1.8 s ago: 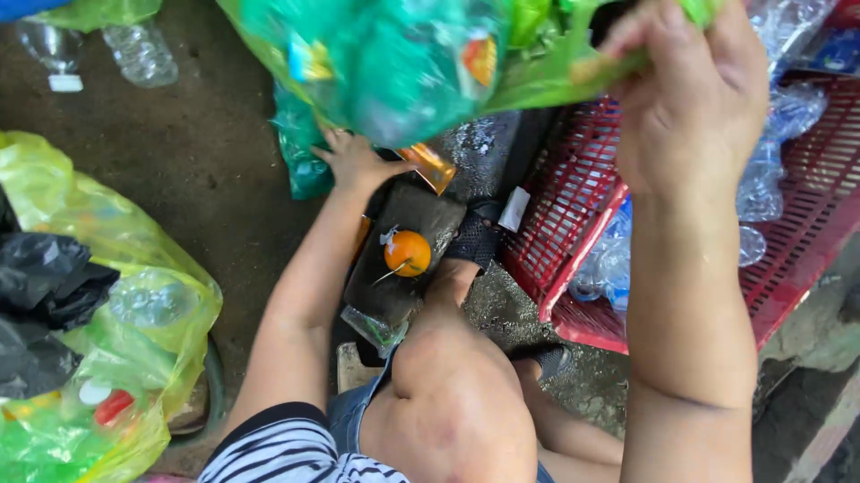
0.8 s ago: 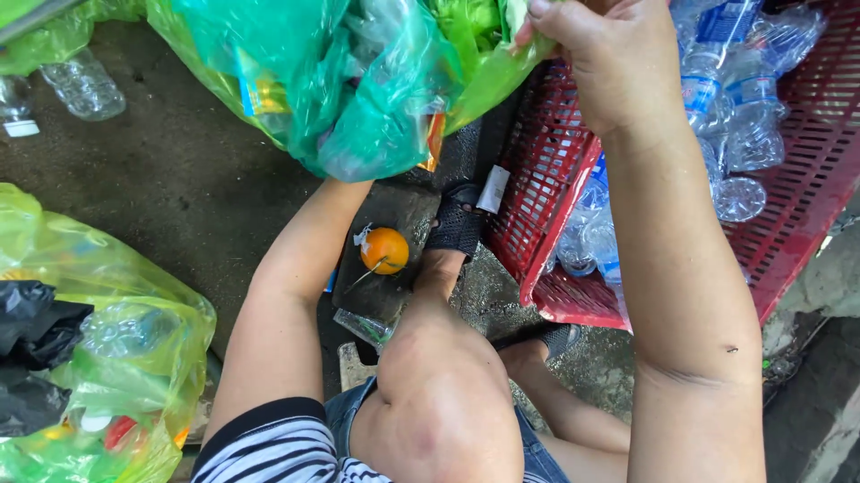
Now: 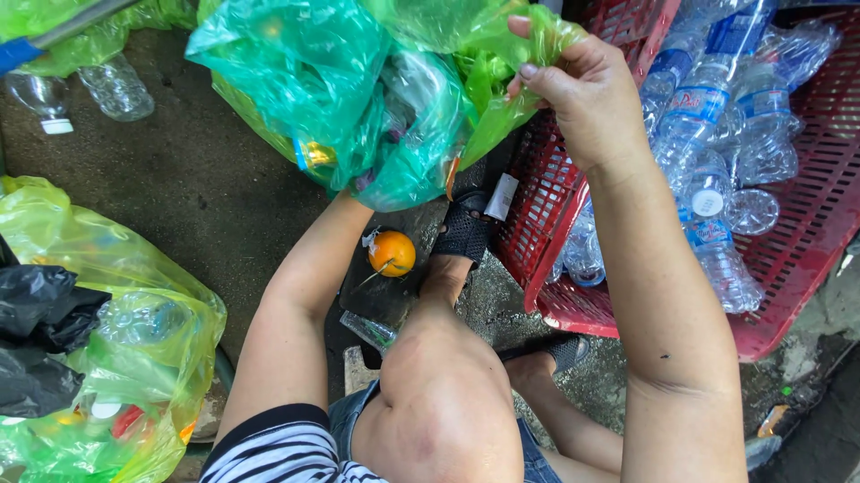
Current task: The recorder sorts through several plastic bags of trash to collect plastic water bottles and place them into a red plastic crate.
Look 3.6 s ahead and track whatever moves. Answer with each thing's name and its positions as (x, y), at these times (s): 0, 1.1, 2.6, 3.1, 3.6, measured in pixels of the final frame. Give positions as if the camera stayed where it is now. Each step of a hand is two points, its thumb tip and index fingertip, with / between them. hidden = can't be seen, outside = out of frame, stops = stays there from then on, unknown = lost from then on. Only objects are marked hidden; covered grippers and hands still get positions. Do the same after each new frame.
lime green trash bag stuffed with teal plastic: (396, 94) (408, 77) (408, 66) (420, 39) (415, 66)
crumpled teal plastic bag: (282, 60) (260, 74) (266, 51) (429, 29) (352, 47)
left hand: (396, 207)/(421, 167) (394, 74)/(410, 8) (396, 162)/(404, 113) (426, 45)/(430, 22) (521, 144)/(519, 109)
right hand: (524, 74)/(513, 26) (534, 111)/(523, 88) (506, 131)/(496, 61) outside (574, 140)/(569, 106)

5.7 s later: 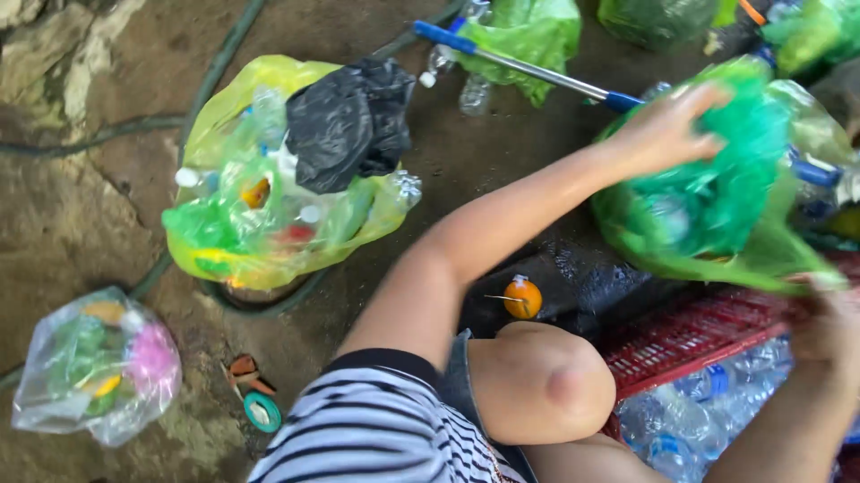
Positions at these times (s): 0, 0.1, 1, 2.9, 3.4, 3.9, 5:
lime green trash bag stuffed with teal plastic: (699, 181) (654, 197) (718, 119) stops
crumpled teal plastic bag: (726, 168) (660, 180) (715, 115) stops
large yellow plastic bag: (275, 181) (275, 181) (315, 160) (558, 102) (625, 182) (678, 168) (678, 168)
translucent light green plastic bag: (289, 215) (289, 215) (385, 175) (728, 257) (728, 268) (713, 276) (665, 185)
gold drink can: hidden hidden hidden (719, 290) (729, 289) (727, 279) (716, 262)
clear water bottle with blue label: hidden hidden hidden (719, 334) (717, 332) (710, 319) (687, 244)
left hand: (715, 149)/(725, 94) (569, 191)/(573, 163) (418, 93)/(417, 115) (712, 16)/(700, 25) (750, 186)/(739, 178) (766, 241)/(754, 227) (640, 148)/(669, 131)
right hand: (815, 297)/(798, 290) (754, 277)/(746, 271) (774, 295)/(765, 303) outside outside outside (712, 281)/(724, 274)

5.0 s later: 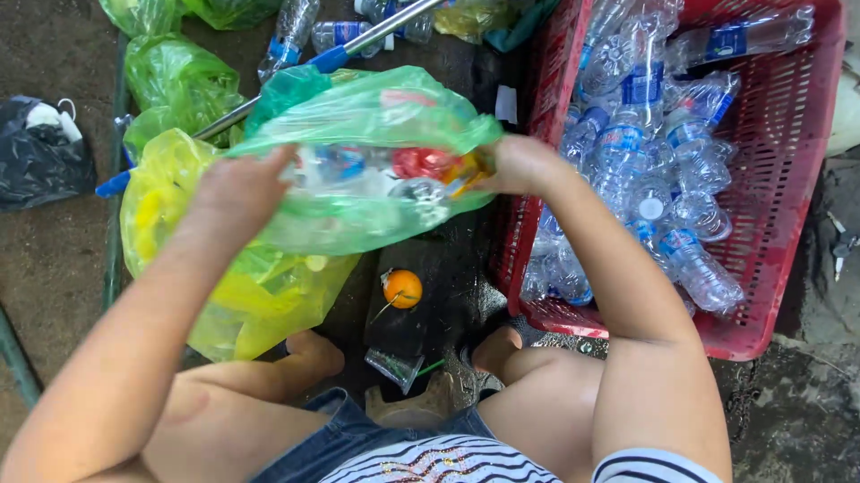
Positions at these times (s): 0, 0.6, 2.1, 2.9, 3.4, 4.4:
translucent light green plastic bag: (370, 161) (359, 149) (378, 195) (378, 195) (399, 179) (427, 189)
clear water bottle with blue label: (336, 165) (318, 161) (727, 201) (688, 202) (674, 161) hidden
gold drink can: (464, 172) (433, 177) (699, 149) stops
clear water bottle with blue label: (419, 195) (402, 198) hidden (419, 291) (429, 239) (698, 160)
left hand: (290, 186)/(293, 151) (280, 186)/(254, 160) (628, 146)/(634, 161) (558, 199)/(541, 196) (373, 285)/(385, 217) (455, 219)/(452, 156)
right hand: (476, 189)/(482, 170) (453, 176)/(437, 161) (803, 253)/(842, 211) (672, 234)/(685, 180) (426, 269)/(438, 204) (724, 211)/(735, 156)

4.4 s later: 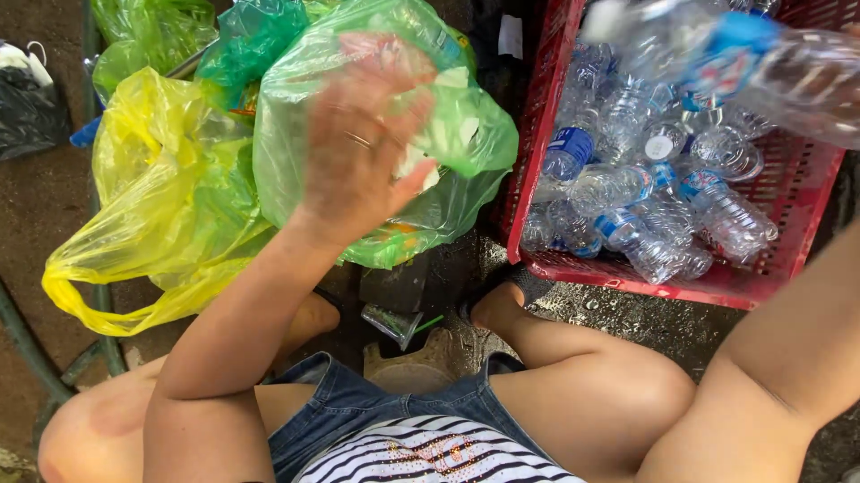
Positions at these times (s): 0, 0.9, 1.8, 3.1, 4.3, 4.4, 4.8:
lime green trash bag stuffed with teal plastic: (255, 47) (255, 47) (372, 83) (471, 87) stops
large yellow plastic bag: (161, 201) (161, 201) (161, 201) (161, 201) (217, 228) (214, 238) (227, 207)
translucent light green plastic bag: (383, 134) (434, 104) (655, 3) (414, 101) (464, 61) stops
clear water bottle with blue label: (732, 56) (717, 65) stops
left hand: (424, 166)/(404, 90) (499, 90)/(498, 58) (342, 131)/(315, 93) (428, 244)/(417, 184) (269, 243)/(266, 221) (320, 261)/(324, 240) (220, 255)/(202, 237)
right hand: (763, 124)/(786, 45) (476, 102)/(477, 44) outside (391, 73)/(394, 36) (339, 201)/(324, 169) (300, 277)/(236, 245) (412, 177)/(413, 175)

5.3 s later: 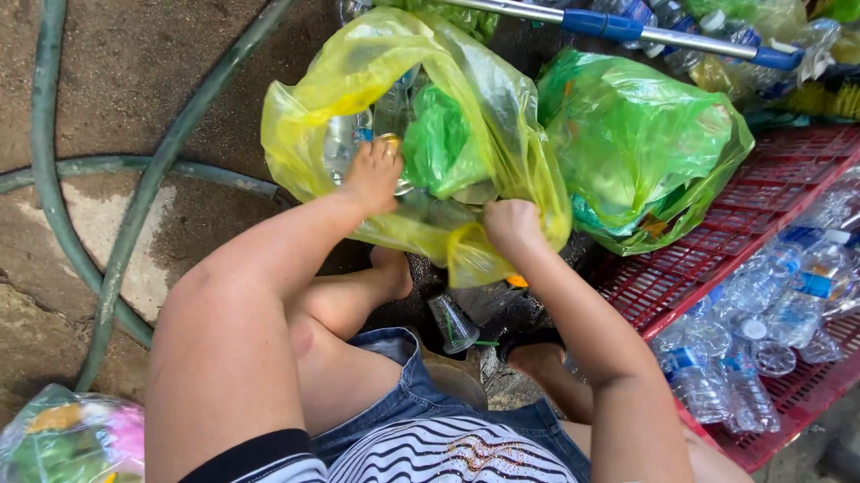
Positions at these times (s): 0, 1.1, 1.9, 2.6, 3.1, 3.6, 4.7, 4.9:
large yellow plastic bag: (410, 148) (677, 211) (602, 270) (537, 259) (580, 263) stops
gold drink can: (387, 145) (555, 165) (694, 260) (839, 394) stops
clear water bottle with blue label: hidden hidden hidden (581, 285) (545, 245) (612, 288) (706, 271) (700, 290)
left hand: (393, 196)/(391, 146) (527, 192)/(519, 166) (685, 273)/(725, 227) (517, 230)/(530, 222) (499, 224)/(511, 176) (574, 301)/(582, 253) (718, 282)/(689, 241) (725, 325)/(760, 278)
right hand: (495, 218)/(496, 218) outside (722, 307)/(770, 262) (521, 350)/(511, 318) (607, 254)/(599, 244) (648, 305)/(666, 271) (809, 313)/(777, 290) (770, 300)/(731, 304)

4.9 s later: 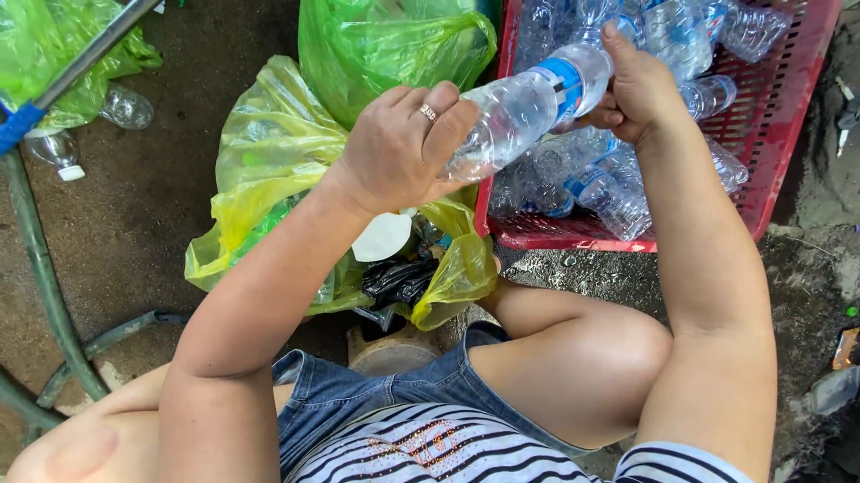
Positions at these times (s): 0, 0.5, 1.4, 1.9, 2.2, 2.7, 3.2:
clear water bottle with blue label: (524, 107) (485, 100) (586, 48) stops
clear water bottle with blue label: hidden hidden (309, 232) (366, 276) (469, 163) (511, 147) (508, 131)
white bottle cap: hidden hidden hidden (461, 234) (565, 107) (595, 87) (660, 43)
left hand: (488, 161)/(456, 93) (451, 94)/(402, 94) (308, 282)/(278, 235) (282, 377)/(317, 294) (405, 235)/(431, 210) (455, 177)/(454, 158) (425, 132)/(465, 160)
right hand: (627, 43)/(596, 81) (603, 88)/(613, 51) (483, 158)/(452, 125) (425, 181)/(400, 194) (557, 63)/(538, 116) (614, 54)/(590, 49) (623, 80)/(639, 36)

